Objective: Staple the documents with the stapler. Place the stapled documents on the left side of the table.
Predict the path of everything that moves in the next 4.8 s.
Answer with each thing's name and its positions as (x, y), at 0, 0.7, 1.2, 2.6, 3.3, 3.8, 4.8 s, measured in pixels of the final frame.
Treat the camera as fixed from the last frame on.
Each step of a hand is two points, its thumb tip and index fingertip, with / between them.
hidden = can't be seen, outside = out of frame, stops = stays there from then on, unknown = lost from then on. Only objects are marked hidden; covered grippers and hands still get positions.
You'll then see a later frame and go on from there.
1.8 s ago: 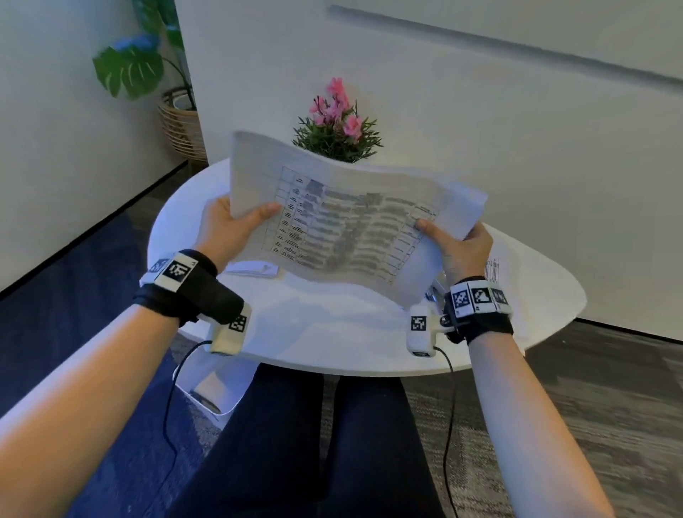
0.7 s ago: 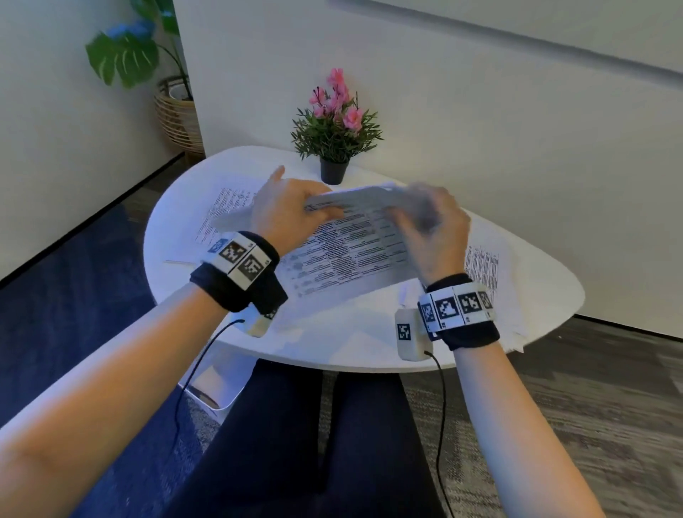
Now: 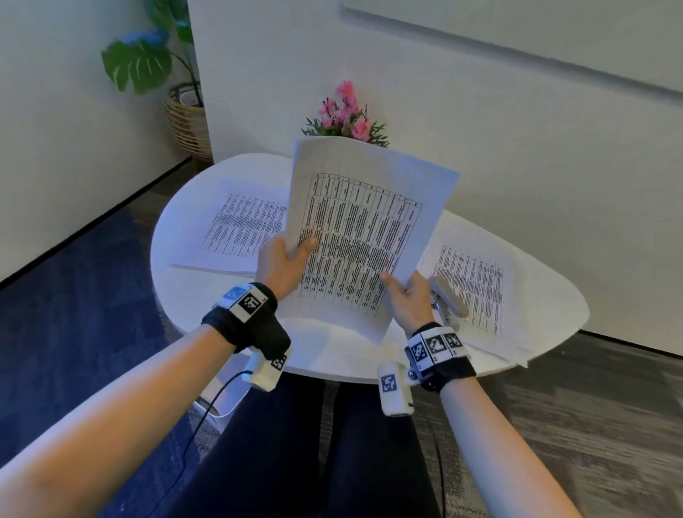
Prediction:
stack of printed documents: (357, 237) (337, 309) (360, 318) (311, 288) (268, 225) (247, 210) (244, 226)
grey stapler: (448, 299) (442, 291) (492, 188) (453, 267) (453, 291) stops
left hand: (315, 237)/(309, 242) (308, 284)/(299, 287) (345, 291)/(329, 296) (290, 257)/(284, 264) (201, 217)/(209, 214) (194, 285)/(179, 275) (210, 287)/(188, 273)
right hand: (379, 269)/(385, 277) (438, 296)/(449, 299) (490, 154)/(471, 174) (444, 269)/(449, 282) (332, 255)/(330, 266) (288, 237)/(283, 237) (303, 247)/(318, 240)

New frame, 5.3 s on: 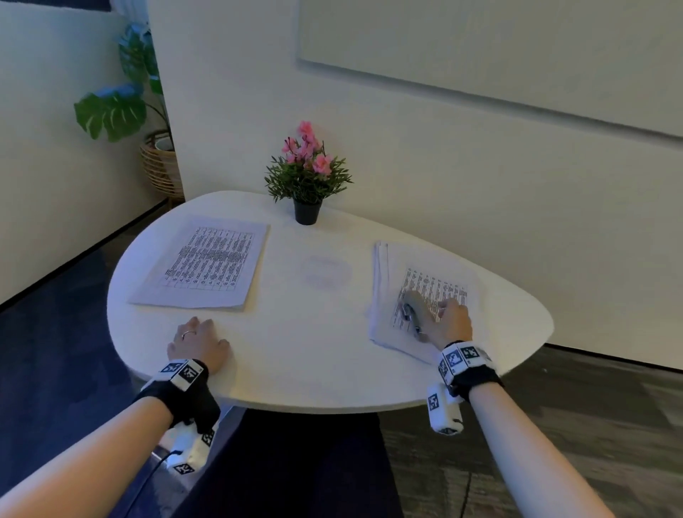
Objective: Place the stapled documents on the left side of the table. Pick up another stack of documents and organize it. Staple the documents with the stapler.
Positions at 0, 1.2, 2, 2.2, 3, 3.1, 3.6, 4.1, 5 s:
grey stapler: (416, 313) (474, 295) (435, 301) (404, 320) (347, 330) (346, 327) (339, 318) (340, 318) (336, 305)
stack of printed documents: (429, 299) (437, 306) (371, 352) (346, 383) (338, 408) (335, 407) (329, 397) (328, 397) (322, 387)
left hand: (221, 339)/(209, 326) (408, 328)/(386, 304) (323, 345)/(324, 326) (296, 377)/(294, 366) (317, 352)/(310, 315) (319, 361)/(315, 316) (315, 350)/(311, 307) (319, 353)/(313, 313) (318, 338)/(315, 304)
right hand: (421, 308)/(439, 308) (476, 306)/(477, 303) (437, 314)/(429, 306) (407, 331)/(404, 327) (344, 337)/(358, 333) (344, 333)/(358, 331) (341, 325)/(352, 316) (345, 323)/(353, 314) (340, 309)/(341, 311)

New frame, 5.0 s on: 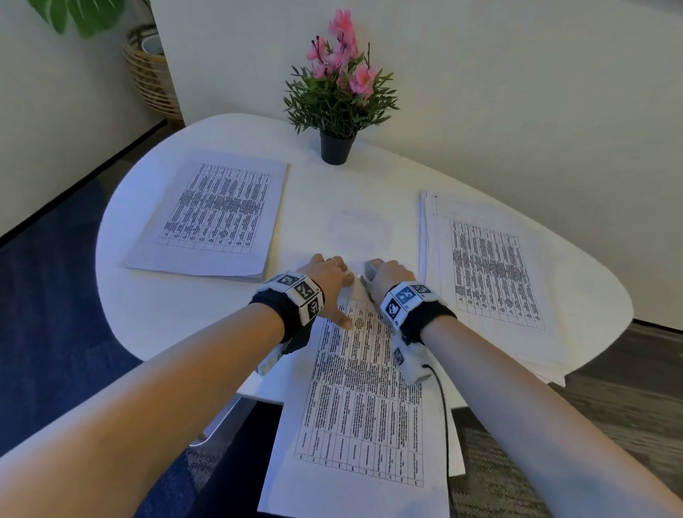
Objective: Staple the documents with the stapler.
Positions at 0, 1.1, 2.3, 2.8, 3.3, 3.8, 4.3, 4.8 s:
grey stapler: (372, 273) (351, 280) (344, 268) (335, 271) (329, 264) (324, 257) (315, 245) (345, 250)
stack of printed documents: (363, 390) (367, 390) (373, 381) (372, 380) (372, 378) (378, 372) (378, 361) (370, 367)
left hand: (355, 322)/(349, 275) (339, 326)/(330, 267) (340, 330)/(327, 287) (335, 327)/(305, 294) (337, 327)/(309, 289) (336, 323)/(308, 288) (336, 320)/(311, 283) (351, 280)/(334, 257)
right hand: (379, 282)/(380, 283) (355, 287)/(368, 275) (348, 263)/(350, 274) (341, 274)/(355, 267) (340, 265)/(347, 269) (334, 258)/(338, 262) (324, 243)/(331, 252) (349, 267)/(354, 246)

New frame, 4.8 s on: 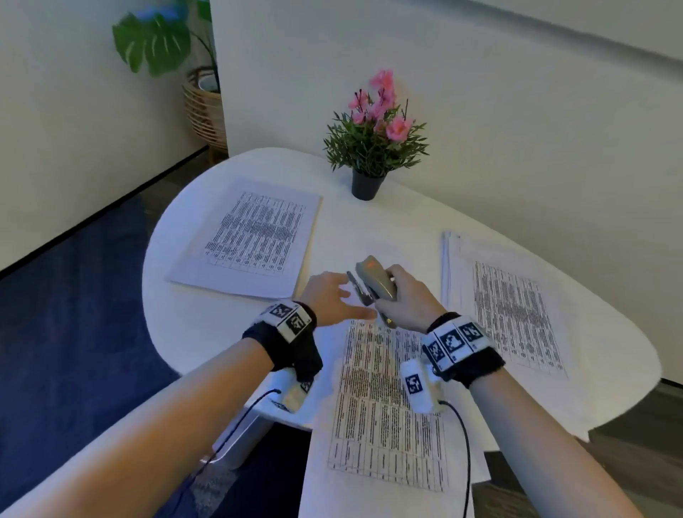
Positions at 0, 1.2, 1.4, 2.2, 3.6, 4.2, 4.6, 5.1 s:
grey stapler: (375, 283) (379, 303) (405, 307) (473, 333) (473, 333) (470, 326) (468, 322) (465, 318)
stack of printed documents: (390, 401) (390, 398) (390, 398) (389, 399) (423, 296) (418, 290) (415, 277) (371, 280)
left hand: (377, 312)/(361, 288) (369, 317)/(365, 315) (335, 305)/(334, 309) (182, 405)/(181, 409) (376, 200)/(328, 137) (368, 206)/(336, 176) (362, 243)/(342, 217) (329, 257)/(317, 251)
right hand: (376, 300)/(381, 280) (391, 318)/(376, 303) (415, 319)/(409, 300) (416, 374)/(440, 365) (476, 260)/(492, 245) (434, 280)/(453, 262) (425, 294)/(443, 292) (462, 298)/(476, 312)

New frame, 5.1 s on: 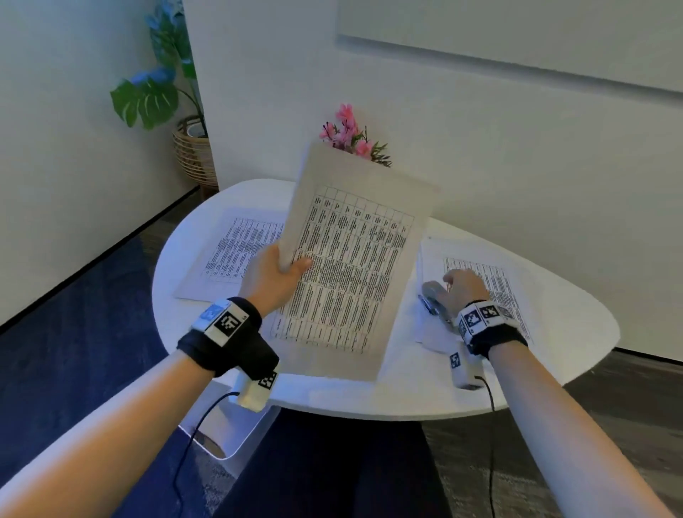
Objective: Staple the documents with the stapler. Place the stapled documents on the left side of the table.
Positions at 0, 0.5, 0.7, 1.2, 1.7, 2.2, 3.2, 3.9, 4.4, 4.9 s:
grey stapler: (437, 301) (455, 269) (524, 206) (495, 148) (470, 151) (401, 276) hidden (390, 301) stops
stack of printed documents: (344, 267) (338, 308) (357, 310) (383, 283) (385, 297) (318, 242) (241, 208) (210, 238) (245, 253) (245, 253)
left hand: (310, 255)/(300, 252) (314, 284)/(302, 272) (330, 282)/(320, 273) (365, 254)/(351, 244) (367, 260)/(357, 253) (287, 231)/(283, 225) (210, 283)/(207, 278) (216, 317)/(208, 304) (213, 324)/(206, 309) (218, 328)/(210, 314)
right hand: (432, 284)/(445, 295) (453, 279)/(460, 276) (493, 208)/(504, 212) (472, 124)/(461, 136) (447, 132)/(440, 156) (396, 284)/(409, 289) (330, 245)/(326, 244) (280, 279)/(298, 268) (451, 277)/(467, 270) (491, 329)/(545, 335)

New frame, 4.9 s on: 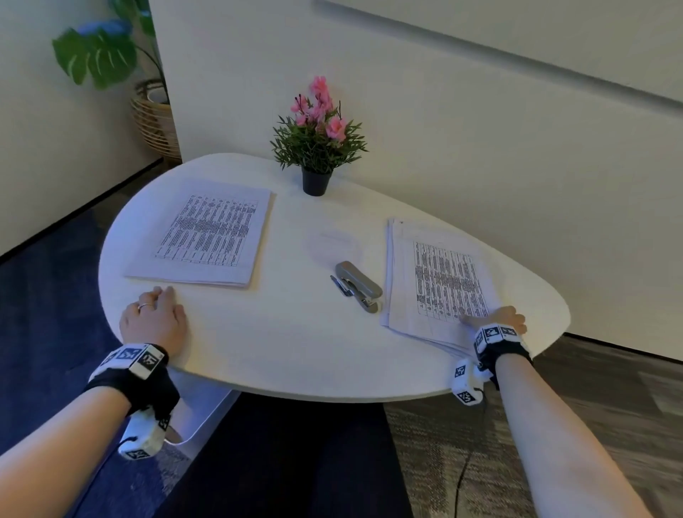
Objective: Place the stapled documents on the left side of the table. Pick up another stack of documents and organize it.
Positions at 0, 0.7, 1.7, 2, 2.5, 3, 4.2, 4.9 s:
grey stapler: (357, 285) (357, 285) (357, 285) (357, 285) (357, 284) (395, 271) (330, 320) (344, 298)
stack of printed documents: (448, 282) (447, 280) (460, 232) (378, 213) (325, 200) (299, 326) (324, 389) (319, 384)
left hand: (173, 309)/(165, 294) (176, 310)/(167, 291) (195, 300)/(181, 290) (283, 211)/(232, 164) (284, 163)/(268, 184) (248, 230)/(239, 209) (278, 321)/(288, 276) (271, 336)/(262, 275)
right hand: (455, 314)/(504, 321) (457, 320)/(504, 320) (497, 287)/(495, 287) (444, 265)/(445, 266) (366, 296)/(380, 283) (390, 273)/(388, 275) (340, 316)/(346, 315) (336, 289)/(341, 292)

